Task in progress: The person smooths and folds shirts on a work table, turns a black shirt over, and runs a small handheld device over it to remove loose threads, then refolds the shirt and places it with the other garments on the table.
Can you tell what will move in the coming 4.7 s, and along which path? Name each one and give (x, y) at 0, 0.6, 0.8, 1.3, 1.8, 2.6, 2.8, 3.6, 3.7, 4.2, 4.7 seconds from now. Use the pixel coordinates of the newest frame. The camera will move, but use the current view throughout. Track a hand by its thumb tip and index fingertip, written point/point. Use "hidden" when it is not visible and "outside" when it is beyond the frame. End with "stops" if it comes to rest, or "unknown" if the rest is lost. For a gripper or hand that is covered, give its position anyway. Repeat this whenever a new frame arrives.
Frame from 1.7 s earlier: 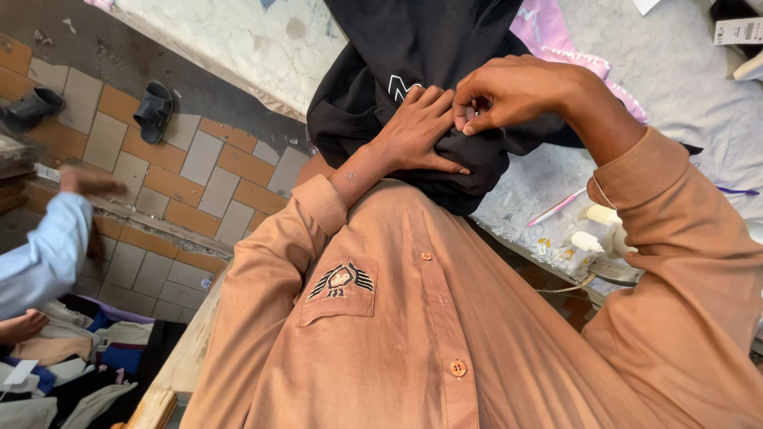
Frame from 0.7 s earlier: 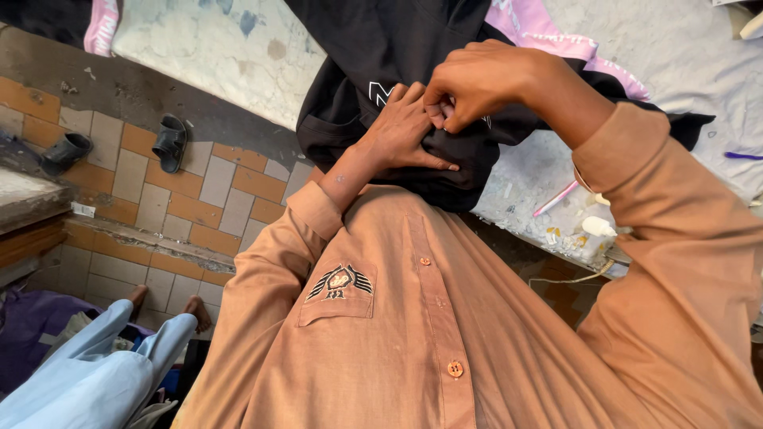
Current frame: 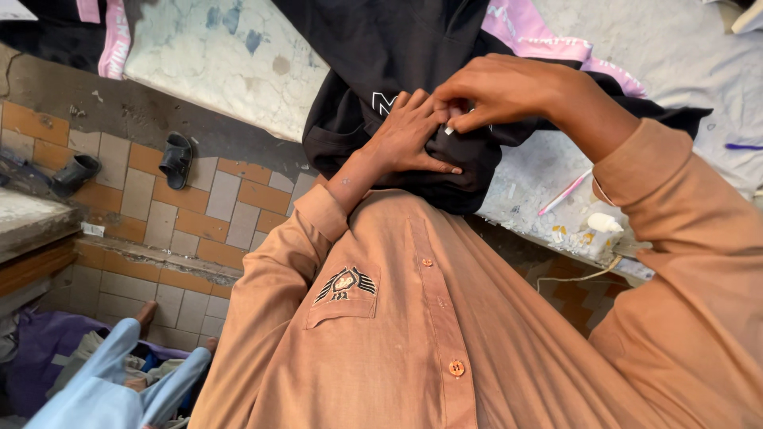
black hoodie with pink sleeve stripes: (411, 62) (408, 61) (414, 63) (408, 59) (408, 57) (410, 58) (406, 58) (446, 71) (454, 71) (453, 85) (458, 84)
left hand: (458, 175)/(449, 115) (456, 176)/(453, 110) (454, 175)/(457, 105) (455, 175)/(450, 121) (453, 175)/(444, 122) (452, 177)/(449, 128) (452, 176)/(445, 130) (448, 184)/(461, 99) (450, 188)/(465, 101) (458, 178)/(464, 107) (450, 166)/(451, 109)
right hand: (456, 129)/(453, 120) (469, 132)/(476, 126) (478, 125)/(474, 117) (453, 135)/(448, 129) (456, 134)/(464, 127) (447, 140)/(447, 131) (451, 135)/(453, 128) (542, 164)/(542, 160) (520, 183)/(519, 183) (523, 201)/(525, 205) (430, 169)/(495, 131)

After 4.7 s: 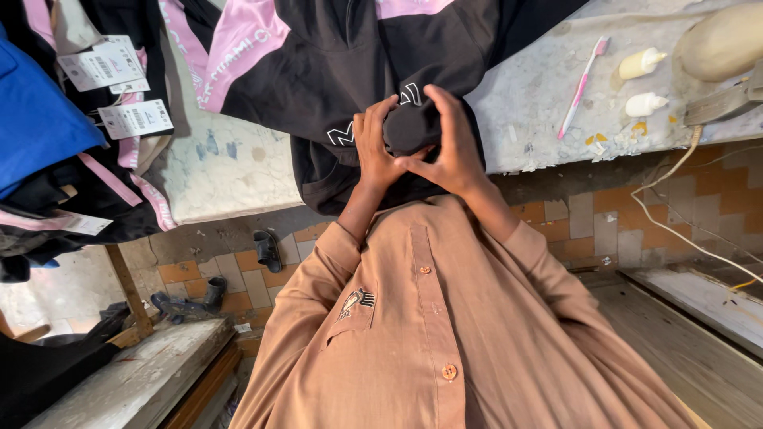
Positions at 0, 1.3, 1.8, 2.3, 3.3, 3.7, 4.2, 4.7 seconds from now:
black hoodie with pink sleeve stripes: (381, 77) (392, 52) (398, 60) (372, 37) (400, 34) (401, 48) stops
spray gun with cream bottle: (730, 66) (730, 66) outside (735, 57) (457, 207) (458, 209) (465, 214) (459, 223)
left hand: (429, 146)/(394, 100) (424, 109)/(395, 69) (418, 114)/(395, 77) (411, 89)/(390, 44) (416, 88)/(403, 40) (416, 86)/(402, 38) (411, 83)/(399, 35) (412, 80)/(397, 31)
right hand: (402, 163)/(437, 94) (543, 123)/(568, 109) (738, 73)/outside (757, 52)/outside (451, 231)/(464, 218) (457, 236)/(467, 223) (458, 239)/(467, 232) (458, 243)/(468, 234)

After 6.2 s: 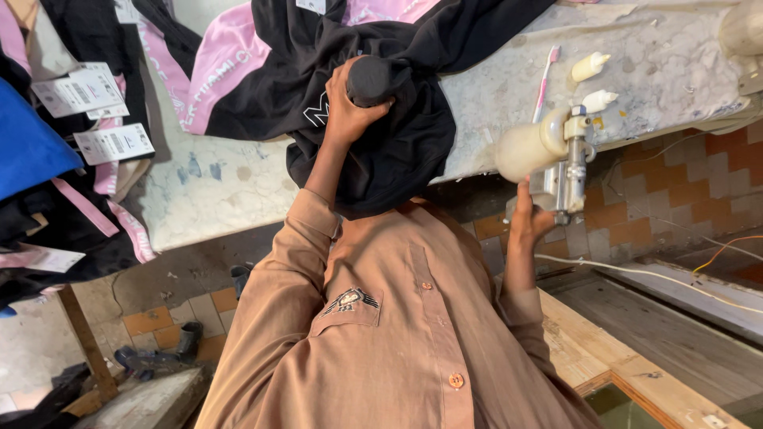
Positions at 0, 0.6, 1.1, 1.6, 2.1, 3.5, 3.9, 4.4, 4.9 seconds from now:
black hoodie with pink sleeve stripes: (376, 72) (345, 71) (344, 83) (347, 79) (345, 86) (350, 81) (360, 65) (315, 82) (312, 80)
spray gun with cream bottle: (554, 157) (539, 40) outside stops
small white sticker: hidden (347, 54) (347, 54) (347, 54) (347, 54) (347, 54) (347, 54) (359, 69) (358, 69)
left hand: (389, 104)/(365, 56) (375, 120)/(363, 124) (379, 157)/(373, 147) (362, 119)/(351, 95) (361, 135)/(358, 117) (331, 99)/(319, 80) (401, 89)/(326, 44) (403, 87)/(312, 57) (405, 91)/(310, 53)
right hand: (523, 180)/(543, 173) (522, 102)/(540, 94) (490, 173)/(499, 164) (406, 128)/(412, 120) (417, 104)/(420, 94) (398, 117)/(418, 112) (388, 79)/(392, 73) (364, 73)/(357, 70) (366, 72)/(359, 68)

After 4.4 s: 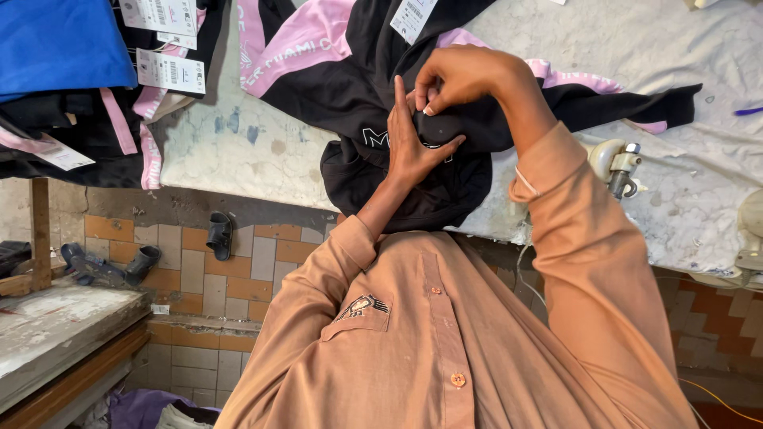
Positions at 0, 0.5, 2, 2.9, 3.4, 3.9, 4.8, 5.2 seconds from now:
black hoodie with pink sleeve stripes: (384, 101) (382, 99) (382, 99) (433, 114) (439, 106) (428, 93) (438, 107) (437, 107)
spray gun with cream bottle: (615, 167) (615, 167) (615, 167) (615, 167) (615, 167) (638, 184) (531, 387) (518, 384)
left hand: (460, 140)/(391, 80) (460, 144)/(391, 75) (461, 147)/(410, 71) (443, 146)/(432, 101) (437, 147)/(429, 104) (437, 119)/(427, 78) (441, 137)/(435, 91) (438, 137)/(434, 91)
right hand: (431, 114)/(426, 107) (434, 114)/(428, 107) (440, 114)/(445, 104) (493, 199)/(494, 200) (513, 243)/(535, 246) (546, 191)/(569, 184) (447, 278)/(463, 270) (444, 287)/(460, 277)

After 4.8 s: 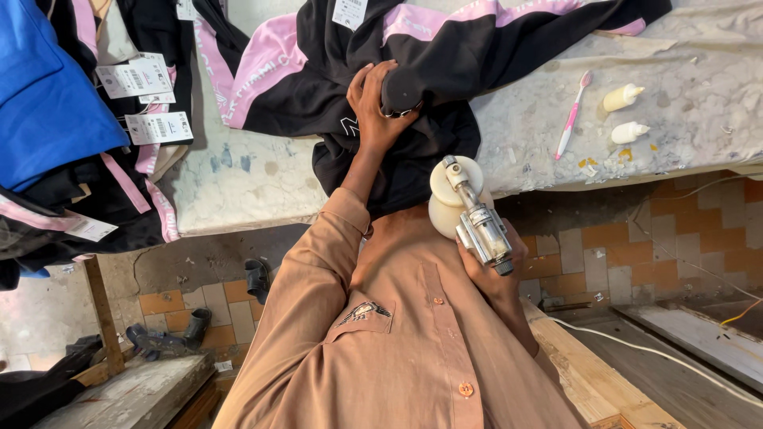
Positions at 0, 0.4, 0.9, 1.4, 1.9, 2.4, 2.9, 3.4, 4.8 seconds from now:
spray gun with cream bottle: (467, 210) (464, 222) (472, 228) (468, 237) (475, 233) (492, 223) (484, 220) (478, 223) (479, 189)
left hand: (417, 110)/(394, 66) (415, 111)/(394, 67) (415, 110)/(394, 66) (413, 106)/(392, 65) (415, 106)/(391, 63) (417, 106)/(363, 52) (424, 61)/(346, 32) (412, 94)/(368, 76) (434, 81)/(389, 40)
right hand: (460, 237)/(473, 224) (462, 250)/(474, 235) (463, 257)/(476, 243) (463, 264)/(479, 246) (466, 259)/(479, 247) (477, 249)/(481, 247) (475, 242)/(485, 234) (473, 245)/(488, 231) (471, 222)/(484, 211)

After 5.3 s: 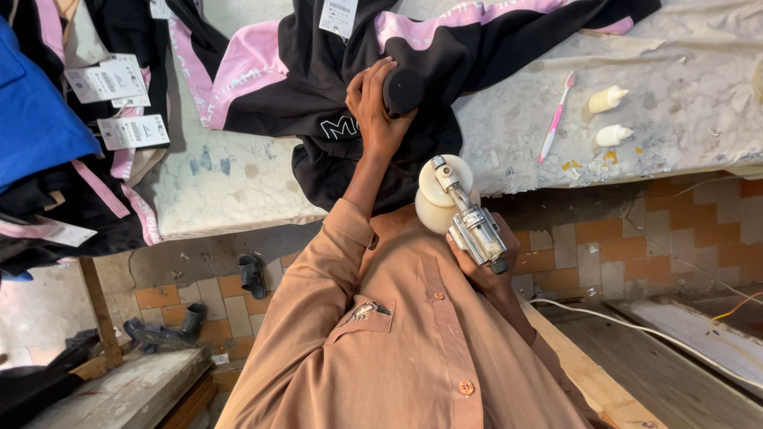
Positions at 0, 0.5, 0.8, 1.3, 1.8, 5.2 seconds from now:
black hoodie with pink sleeve stripes: (399, 81) (392, 88) (391, 91) (392, 93) (385, 88) (344, 58)
spray gun with cream bottle: (460, 210) (464, 215) (467, 217) (464, 225) (494, 210) (548, 98)
left hand: (416, 109)/(395, 65) (405, 112)/(385, 66) (404, 111)/(383, 66) (404, 108)/(383, 65) (403, 103)/(372, 62) unknown
right hand: (451, 232)/(462, 223) (451, 238)/(460, 229) (452, 241)/(463, 231) (453, 249)/(463, 236) (476, 233)/(486, 223) (383, 191)/(374, 189)

